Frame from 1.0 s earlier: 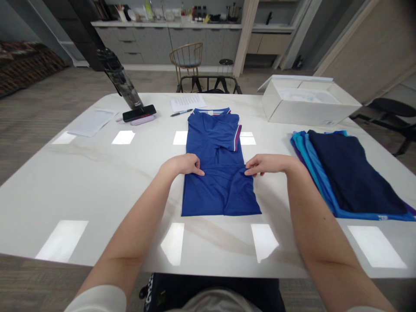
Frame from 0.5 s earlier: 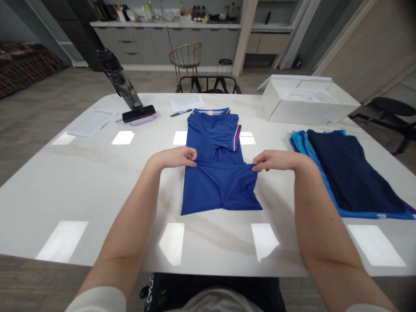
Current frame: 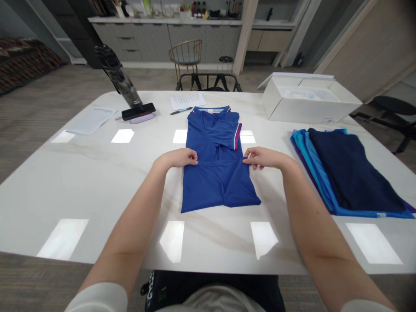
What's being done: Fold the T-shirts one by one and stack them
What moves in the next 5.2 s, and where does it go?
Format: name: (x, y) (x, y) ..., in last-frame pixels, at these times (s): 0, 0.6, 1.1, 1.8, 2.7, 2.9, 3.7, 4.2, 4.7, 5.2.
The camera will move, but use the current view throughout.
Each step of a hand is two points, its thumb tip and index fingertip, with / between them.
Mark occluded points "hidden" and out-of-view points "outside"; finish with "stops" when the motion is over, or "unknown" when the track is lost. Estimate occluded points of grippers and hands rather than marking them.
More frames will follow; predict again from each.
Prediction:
royal blue T-shirt: (218, 160) (217, 165) (218, 175) (219, 177) (218, 167) (219, 163) (216, 146) (215, 130) (214, 135) (214, 135)
left hand: (198, 163)/(195, 163) (196, 179)/(193, 167) (192, 206)/(187, 197) (186, 199)/(183, 194) (197, 171)/(194, 168) (196, 155)/(194, 154) (198, 127)/(198, 126) (197, 102)/(198, 100) (211, 115)/(211, 112) (210, 125)/(211, 119)
right hand: (239, 164)/(247, 162) (244, 194)/(260, 196) (248, 209)/(262, 211) (257, 201)/(263, 204) (240, 170)/(243, 169) (246, 156)/(247, 156) (236, 126)/(235, 126) (234, 103)/(233, 103) (212, 115)/(212, 111) (217, 123)/(217, 117)

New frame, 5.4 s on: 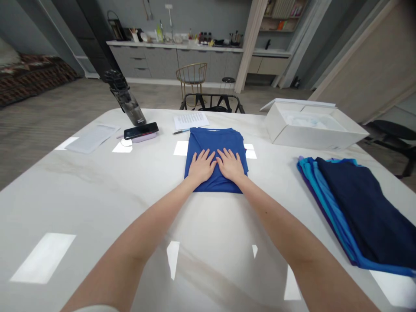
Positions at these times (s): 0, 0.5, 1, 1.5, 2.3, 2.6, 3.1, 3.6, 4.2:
royal blue T-shirt: (216, 159) (216, 159) (218, 164) (221, 231) (219, 223) (219, 225) (221, 226) (284, 279) outside
left hand: (215, 160)/(215, 152) (218, 184)/(216, 169) (191, 194)/(200, 191) (182, 292)/(193, 292) (199, 182)/(194, 169) (199, 182)/(194, 170) (209, 179)/(206, 171) (312, 227)/(315, 215) outside
right hand: (218, 157)/(218, 150) (220, 179)/(219, 168) (246, 196)/(240, 191) (272, 296)/(260, 299) (233, 181)/(242, 171) (235, 181)/(240, 176) (253, 187)/(250, 184) (386, 279)/(369, 260) outside

